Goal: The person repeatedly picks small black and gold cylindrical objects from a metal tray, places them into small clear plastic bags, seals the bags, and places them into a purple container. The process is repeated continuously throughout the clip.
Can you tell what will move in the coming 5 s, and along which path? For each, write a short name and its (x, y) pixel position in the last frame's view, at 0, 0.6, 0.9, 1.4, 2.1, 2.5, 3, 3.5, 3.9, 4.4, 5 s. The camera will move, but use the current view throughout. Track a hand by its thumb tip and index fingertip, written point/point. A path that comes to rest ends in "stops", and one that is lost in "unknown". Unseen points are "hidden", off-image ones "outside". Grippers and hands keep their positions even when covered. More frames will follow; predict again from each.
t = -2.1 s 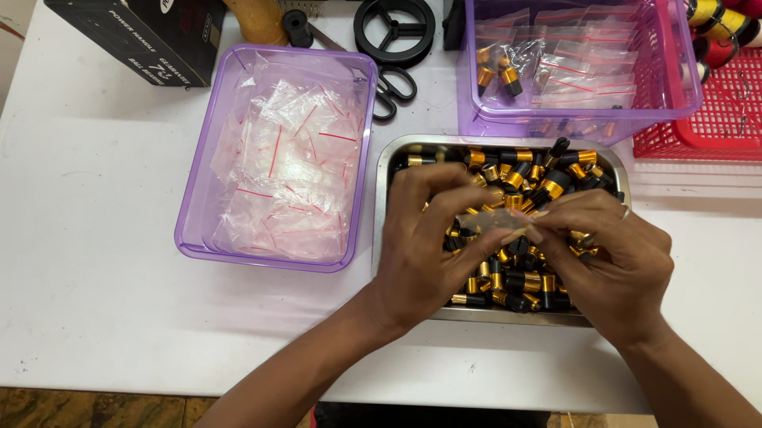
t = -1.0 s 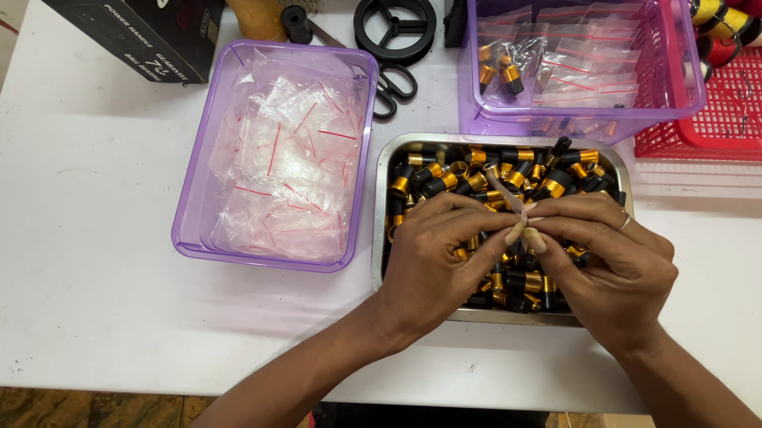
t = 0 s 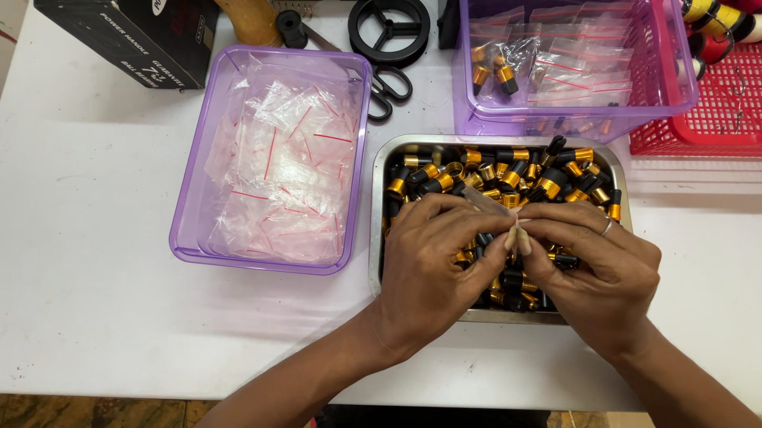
small clear zip bag: (491, 203) (493, 210) (498, 215) (527, 251) (520, 258) (521, 260) (511, 243) (510, 230) (506, 227) (511, 239) (499, 249)
left hand: (509, 233)/(511, 221) (507, 232)/(509, 223) (509, 238)/(511, 232) (542, 252)/(542, 220) (546, 266)/(537, 225) (544, 259)/(540, 223) (537, 252)/(527, 210) (522, 241)/(521, 201) (498, 219)/(497, 202) (500, 223)/(500, 216) (521, 273)/(537, 219)
right hand: (519, 229)/(520, 226) (517, 230)/(513, 219) (519, 227)/(521, 225) (534, 240)/(544, 210) (534, 238)/(540, 210) (531, 249)/(543, 198) (542, 238)/(545, 237) (528, 249)/(520, 237) (536, 239)/(527, 235) (546, 252)/(537, 245) (548, 273)/(514, 253)

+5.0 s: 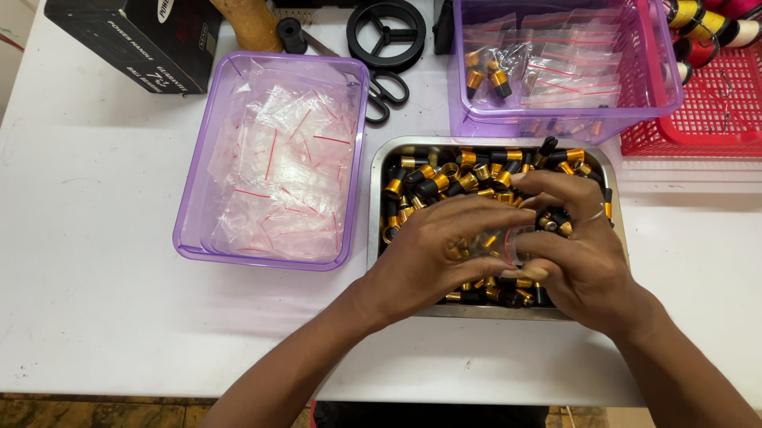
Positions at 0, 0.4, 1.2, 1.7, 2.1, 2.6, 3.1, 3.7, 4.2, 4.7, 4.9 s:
small clear zip bag: (493, 245) (487, 238) (479, 238) (474, 209) (450, 184) (457, 188) (490, 225) (489, 230) (482, 203) (479, 199) (475, 202)
black and gold cylindrical cap: hidden hidden hidden hidden hidden hidden (567, 209) (530, 225) (527, 211) stops
left hand: (514, 267)/(528, 215) (515, 256)/(525, 211) (514, 260)/(531, 219) (491, 215)/(505, 174) (435, 174)/(472, 153) (458, 189)/(476, 155) (492, 226)/(518, 191) (492, 224)/(519, 196) (476, 204)/(498, 171) (470, 199)/(493, 169) (477, 201)/(494, 169)
right hand: (539, 266)/(507, 249) (550, 282)/(505, 239) (547, 277)/(497, 244) (566, 248)/(520, 200) (472, 263)/(469, 243) (469, 258)/(470, 248) (569, 227)/(603, 194) (520, 240)/(541, 220) (554, 207)/(572, 191) (523, 247)/(528, 225) (526, 286)/(528, 268)

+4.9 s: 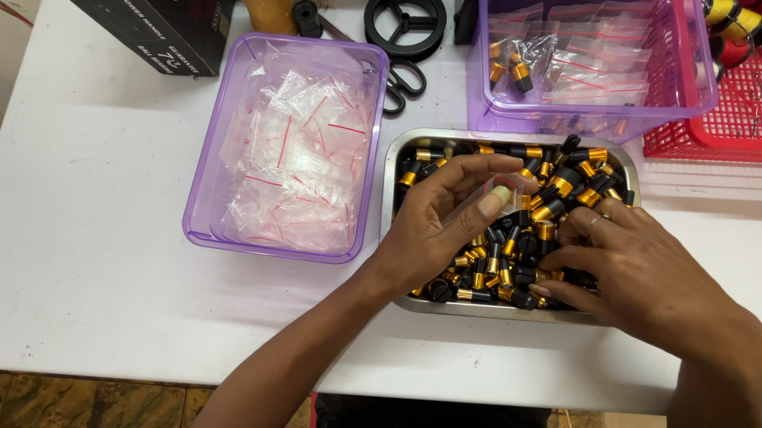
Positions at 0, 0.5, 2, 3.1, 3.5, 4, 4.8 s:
small clear zip bag: (498, 200) (501, 236) (522, 229) (528, 230) (533, 232) (526, 235) (539, 237)
black and gold cylindrical cap: hidden (569, 239) (523, 234) (527, 239) (531, 240) (530, 239) (544, 239)
left hand: (501, 198)/(519, 166) (534, 258)/(545, 204) (517, 212)/(530, 206) (514, 214)/(524, 212) (517, 216)/(527, 215) (527, 223)/(524, 221) (532, 220)/(525, 212)
right hand: (540, 287)/(542, 269) (571, 254)/(590, 231) (563, 216)/(566, 215) (573, 208)/(574, 214) (573, 209)/(568, 214) (551, 218)/(552, 224) (562, 212)/(560, 220)

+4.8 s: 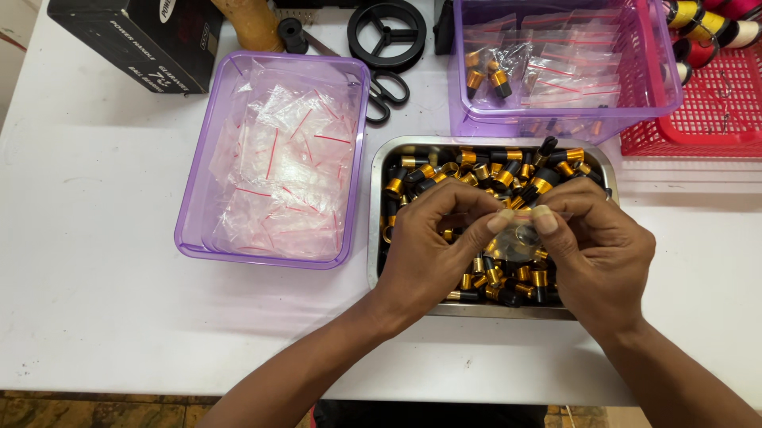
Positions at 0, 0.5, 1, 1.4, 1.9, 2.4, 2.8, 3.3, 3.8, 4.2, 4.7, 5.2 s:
small clear zip bag: (518, 235) (510, 237) (503, 240) (504, 223) (502, 224) (486, 220) (495, 235) (514, 230) (513, 236) (510, 228) (503, 240) (526, 218)
black and gold cylindrical cap: (523, 238) (514, 240) (507, 245) (496, 229) (497, 231) (491, 224) (490, 253) (510, 233) (509, 238) (509, 231) (502, 244) (521, 218)
left hand: (508, 219)/(502, 212) (505, 220)/(497, 223) (495, 215)/(489, 219) (488, 208)/(484, 212) (493, 212)/(492, 205) (485, 205)/(485, 207) (500, 217)/(495, 224) (499, 219)/(494, 222) (502, 224)/(496, 222) (503, 222)/(497, 219) (504, 229)/(492, 231) (489, 218)/(489, 196)
right hand: (539, 211)/(539, 219) (527, 218)/(529, 224) (520, 219)/(525, 219) (516, 231)/(511, 208) (517, 225)/(513, 212) (499, 245)/(504, 232) (527, 230)/(514, 208) (538, 216)/(536, 212) (535, 222)/(531, 210) (531, 218)/(534, 218) (517, 231)/(519, 223) (564, 203)/(562, 194)

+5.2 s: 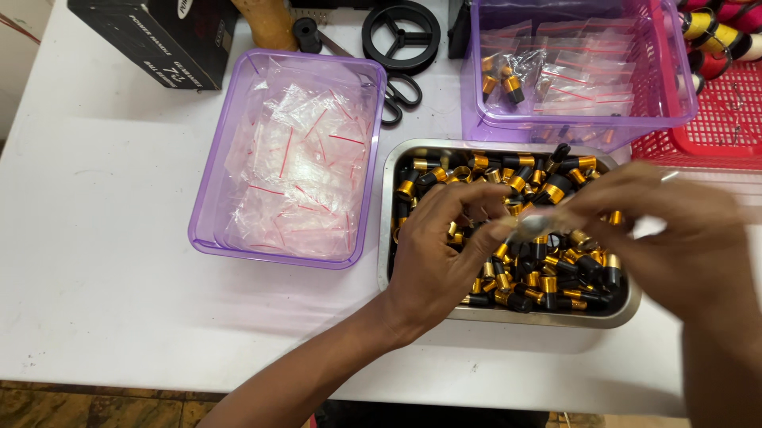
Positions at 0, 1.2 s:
small clear zip bag: (538, 222) (492, 79)
left hand: (505, 222)/(504, 200) (486, 205)/(499, 220)
right hand: (577, 209)/(576, 200) (512, 59)/(491, 62)

